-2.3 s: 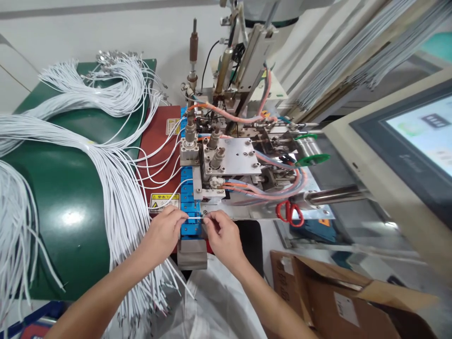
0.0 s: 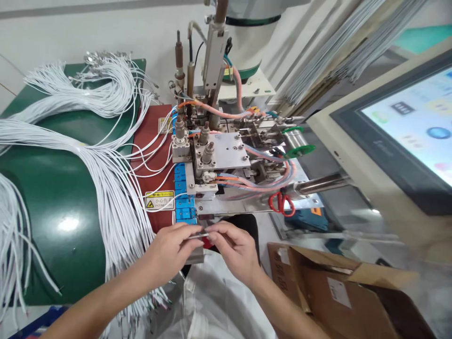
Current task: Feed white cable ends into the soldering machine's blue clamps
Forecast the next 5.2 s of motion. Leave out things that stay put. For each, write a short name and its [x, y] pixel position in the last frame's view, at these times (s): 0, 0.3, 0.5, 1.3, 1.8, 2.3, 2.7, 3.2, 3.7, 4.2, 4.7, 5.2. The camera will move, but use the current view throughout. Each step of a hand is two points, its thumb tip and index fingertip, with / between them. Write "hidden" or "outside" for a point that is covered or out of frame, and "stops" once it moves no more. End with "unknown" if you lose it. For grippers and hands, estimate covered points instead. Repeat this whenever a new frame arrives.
white cable: [197, 235] [198, 225] [199, 226] [192, 222] [190, 221] [191, 220] [191, 219] [188, 217] [187, 214] [187, 214] [176, 197] [176, 197]
left hand: [197, 237]/[204, 230] [194, 229]/[203, 217] [196, 231]/[204, 224] [193, 226]/[199, 227] [190, 224]/[196, 223] [189, 221]/[192, 222] [192, 223]/[194, 224] [181, 223]/[188, 220] [176, 215]/[184, 216] [175, 216]/[184, 216] [164, 232]/[170, 215] [177, 247]/[173, 250]
right hand: [210, 235]/[206, 235] [212, 223]/[206, 218] [207, 224]/[202, 226] [200, 220]/[197, 226] [197, 223]/[194, 223] [200, 216]/[198, 227] [199, 217]/[198, 221] [204, 212]/[201, 218] [202, 211]/[201, 217] [199, 206]/[202, 220] [225, 203]/[216, 215] [224, 211]/[217, 225]

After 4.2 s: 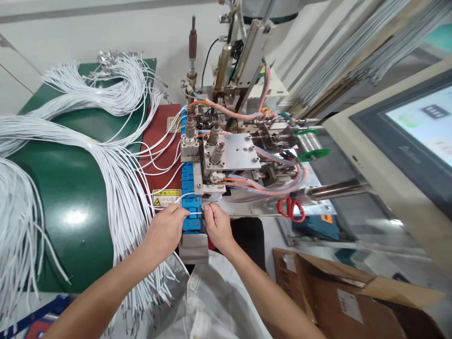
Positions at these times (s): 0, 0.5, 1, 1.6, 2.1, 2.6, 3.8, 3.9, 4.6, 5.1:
white cable: [194, 213] [183, 194] stops
white cable: hidden [180, 246] [185, 252] [186, 244] [202, 220] [200, 220] [198, 230] [196, 227] [198, 218] [194, 213]
left hand: [182, 215]/[190, 215] [170, 230]/[177, 213] [182, 245]/[179, 248] [180, 242]/[181, 240] [194, 230]/[205, 215] [196, 223]/[200, 222] [195, 230]/[199, 235] [193, 228]/[197, 233] [194, 220]/[197, 221] [183, 217]/[191, 219]
right hand: [206, 206]/[208, 219] [233, 204]/[223, 216] [232, 212]/[223, 226] [221, 243]/[210, 233] [219, 217]/[210, 217] [207, 220]/[203, 226] [204, 228]/[203, 234] [201, 226]/[201, 233] [205, 219]/[202, 224] [208, 214]/[206, 218]

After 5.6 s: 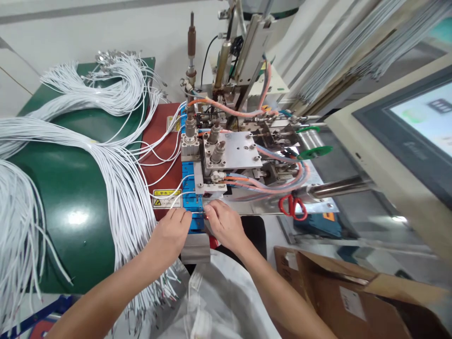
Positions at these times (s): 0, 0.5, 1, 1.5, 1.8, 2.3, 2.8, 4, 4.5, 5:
white cable: [196, 213] [195, 213] [195, 211] [193, 214] [192, 213] [184, 196] stops
white cable: hidden hidden hidden hidden hidden hidden [174, 258] [195, 218] [194, 220] [196, 216]
left hand: [183, 222]/[191, 220] [183, 221]/[189, 218] [180, 218]/[192, 211] [181, 220]/[201, 213] [181, 220]/[203, 212] [169, 239]/[180, 237] [179, 250]/[174, 256] [195, 220]/[198, 221] [191, 222]/[196, 222] [195, 219]/[197, 220]
right hand: [207, 206]/[208, 217] [207, 207]/[211, 220] [217, 207]/[218, 221] [207, 206]/[209, 218] [221, 204]/[222, 219] [233, 207]/[230, 221] [232, 212]/[229, 227] [201, 217]/[199, 221] stops

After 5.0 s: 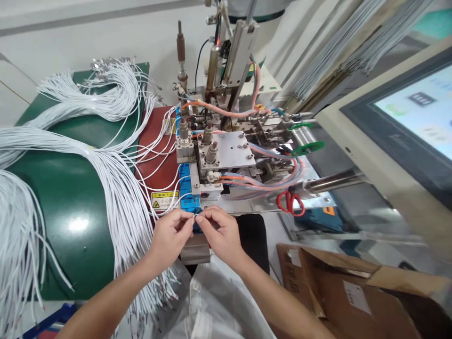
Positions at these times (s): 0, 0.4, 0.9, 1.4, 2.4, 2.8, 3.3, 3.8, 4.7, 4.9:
white cable: [194, 217] [195, 216] [192, 214] [191, 214] [181, 196] stops
white cable: hidden hidden hidden hidden [177, 248] [193, 222] [197, 217] stops
left hand: [193, 219]/[195, 221] [193, 218]/[196, 218] [182, 216]/[189, 215] [180, 215]/[188, 217] [173, 248]/[176, 246] [192, 224]/[194, 218] [194, 220]/[201, 216] [193, 218]/[196, 218] stops
right hand: [199, 216]/[197, 225] [202, 214]/[201, 220] [206, 213]/[206, 218] [205, 205]/[206, 215] [230, 202]/[225, 215] [213, 227]/[206, 224] [207, 217]/[204, 219] [200, 212]/[197, 214] [200, 216]/[200, 223] [200, 215]/[198, 220]

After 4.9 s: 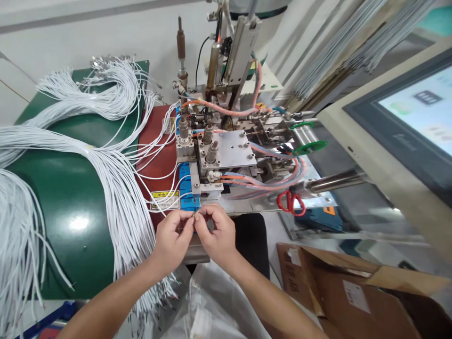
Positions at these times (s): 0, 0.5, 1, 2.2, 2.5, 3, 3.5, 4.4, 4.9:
white cable: [194, 217] [193, 226] [193, 214] [191, 212] [191, 213] [182, 196] stops
white cable: hidden hidden hidden hidden hidden hidden [168, 260] [199, 221] [197, 220]
left hand: [192, 219]/[195, 217] [190, 226]/[196, 229] [192, 218]/[192, 218] [184, 212]/[189, 215] [183, 214]/[189, 217] [180, 217]/[186, 206] [171, 267]/[161, 265] [198, 223]/[203, 224] [197, 221]/[201, 232]
right hand: [200, 214]/[199, 220] [199, 222]/[199, 228] [198, 220]/[198, 227] [206, 211]/[207, 219] [205, 205]/[206, 218] [224, 201]/[219, 211] [229, 206]/[224, 221] [210, 220]/[206, 219] [205, 218]/[203, 225]

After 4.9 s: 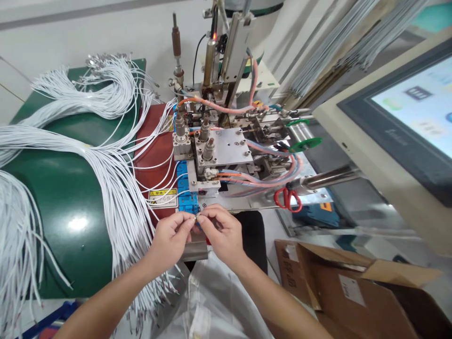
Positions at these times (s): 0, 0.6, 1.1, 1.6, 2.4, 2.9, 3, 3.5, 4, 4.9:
white cable: [194, 218] [192, 218] [193, 216] [192, 212] [189, 210] [189, 211] [189, 211] [178, 194] stops
white cable: hidden hidden hidden hidden hidden hidden hidden [173, 264] [196, 224] [193, 216]
left hand: [194, 218]/[198, 229] [191, 220]/[196, 223] [192, 218]/[196, 221] [195, 218]/[196, 211] [180, 212]/[186, 213] [180, 212]/[187, 213] [179, 212]/[186, 213] [169, 257]/[170, 255] [192, 226]/[200, 215] [191, 219]/[194, 220]
right hand: [202, 215]/[199, 222] [198, 217]/[197, 221] [199, 215]/[196, 225] [203, 215]/[200, 219] [205, 210]/[203, 215] [203, 202]/[204, 216] [202, 203]/[204, 217] [229, 200]/[224, 213] [209, 221]/[205, 225] [199, 215]/[197, 221]

